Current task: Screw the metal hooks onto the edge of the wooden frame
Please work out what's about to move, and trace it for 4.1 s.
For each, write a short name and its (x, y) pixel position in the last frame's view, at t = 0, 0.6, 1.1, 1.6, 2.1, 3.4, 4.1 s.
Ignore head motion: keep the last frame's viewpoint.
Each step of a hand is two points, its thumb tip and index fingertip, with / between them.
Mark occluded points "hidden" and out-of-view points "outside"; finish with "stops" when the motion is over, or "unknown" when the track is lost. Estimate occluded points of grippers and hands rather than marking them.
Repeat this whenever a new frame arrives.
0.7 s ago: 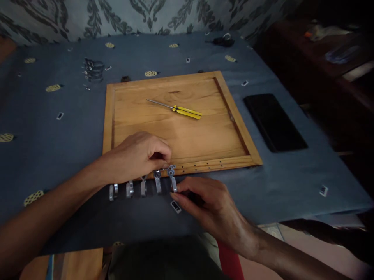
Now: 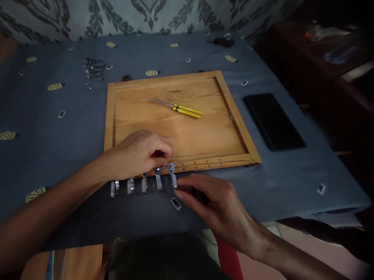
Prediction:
left hand: (165, 161)/(158, 169) (165, 160)/(158, 168) (165, 161)/(158, 168) (159, 154)/(160, 162) (161, 159)/(164, 169) (156, 158)/(163, 172) (150, 148)/(160, 161)
right hand: (176, 188)/(173, 186) (187, 182)/(172, 173) (189, 181)/(174, 177) (187, 181)/(173, 176) stops

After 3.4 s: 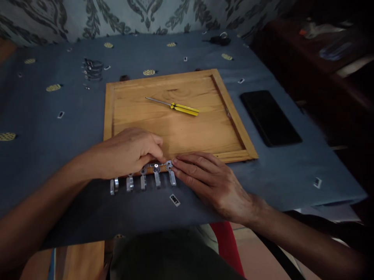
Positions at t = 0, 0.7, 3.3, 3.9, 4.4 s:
small silver screw: hidden hidden hidden (141, 137) (167, 160)
left hand: (155, 155)/(162, 170) (148, 146)/(158, 159) (89, 94)/(84, 88) (139, 134)/(135, 134) (164, 159)/(163, 163)
right hand: (185, 179)/(170, 172) (187, 180)/(172, 171) (193, 171)/(166, 168) (186, 179)/(171, 171) (184, 178)/(171, 170)

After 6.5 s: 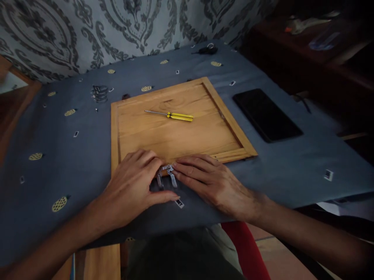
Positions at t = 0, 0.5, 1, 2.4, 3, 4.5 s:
yellow and black screwdriver: (170, 115) (170, 115) (170, 115) (182, 150) (176, 150) (156, 158)
left hand: (178, 195)/(163, 170) (175, 185)/(164, 175) (176, 187)/(167, 176) stops
right hand: (184, 182)/(173, 176) (184, 182)/(173, 176) (188, 167)/(174, 163) (197, 135)/(189, 133) (172, 150)/(176, 144) (159, 157)/(147, 128)

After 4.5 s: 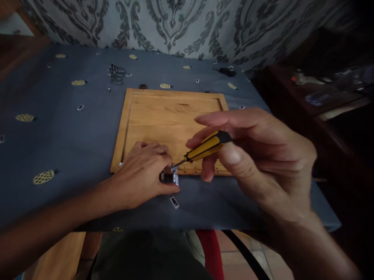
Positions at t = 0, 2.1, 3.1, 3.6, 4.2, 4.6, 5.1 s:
right hand: (204, 152)/(202, 120) (201, 157)/(211, 130) (198, 159)/(206, 134) (197, 157)/(209, 139) (203, 160)/(203, 132) (194, 157)/(202, 143) (193, 158)/(213, 143)

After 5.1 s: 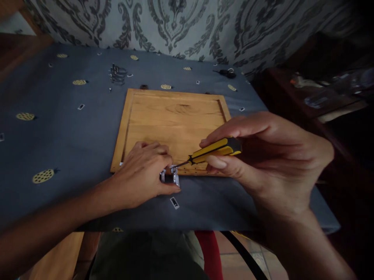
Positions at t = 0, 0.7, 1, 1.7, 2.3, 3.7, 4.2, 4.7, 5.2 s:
yellow and black screwdriver: (203, 155) (194, 142) (190, 156) stops
left hand: (178, 187)/(169, 175) (178, 188)/(167, 174) (178, 188)/(168, 173) (177, 188)/(166, 173) (178, 188)/(165, 172) (160, 159)/(159, 155) (156, 159)/(168, 168) (155, 158)/(166, 169) (154, 159)/(164, 172)
right hand: (195, 158)/(215, 143) (205, 140)/(206, 135) (191, 166)/(181, 162) (186, 179)/(175, 173) stops

